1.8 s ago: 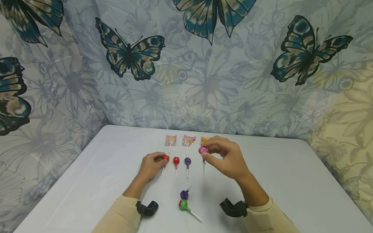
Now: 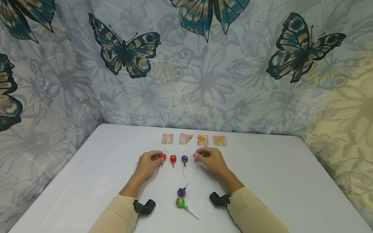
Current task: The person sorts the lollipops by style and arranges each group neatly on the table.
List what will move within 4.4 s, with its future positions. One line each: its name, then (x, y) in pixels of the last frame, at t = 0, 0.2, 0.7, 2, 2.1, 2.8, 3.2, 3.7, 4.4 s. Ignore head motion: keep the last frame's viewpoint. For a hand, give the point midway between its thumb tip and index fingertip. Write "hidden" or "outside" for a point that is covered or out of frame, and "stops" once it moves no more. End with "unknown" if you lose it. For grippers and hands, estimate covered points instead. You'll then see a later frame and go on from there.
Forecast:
right hand: (201, 155) (200, 157) (200, 157) (207, 149) (207, 149) (198, 174) (189, 185) (186, 194) (188, 190)

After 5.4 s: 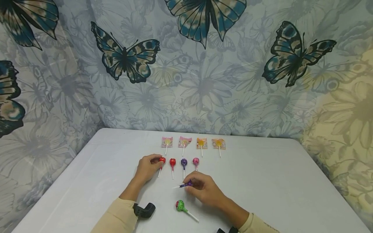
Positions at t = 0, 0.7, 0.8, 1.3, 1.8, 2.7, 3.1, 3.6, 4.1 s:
purple round lollipop: (188, 184) (192, 177) (193, 176) (204, 165) (209, 153) (208, 155) (208, 158) (208, 161) (208, 162)
right hand: (189, 186) (195, 176) (195, 175) (207, 164) (214, 153) (212, 154) (212, 156) (212, 160) (213, 161)

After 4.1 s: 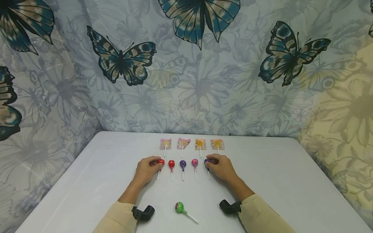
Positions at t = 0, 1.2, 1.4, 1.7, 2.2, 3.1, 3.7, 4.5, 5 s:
green and red round lollipop: (181, 208) (181, 208) (181, 208) (181, 208) (181, 208) (181, 201) (196, 177) (216, 153) (220, 155)
right hand: (211, 162) (196, 166) (191, 178) (184, 193) (179, 209) (182, 203) (198, 178) (220, 153) (224, 152)

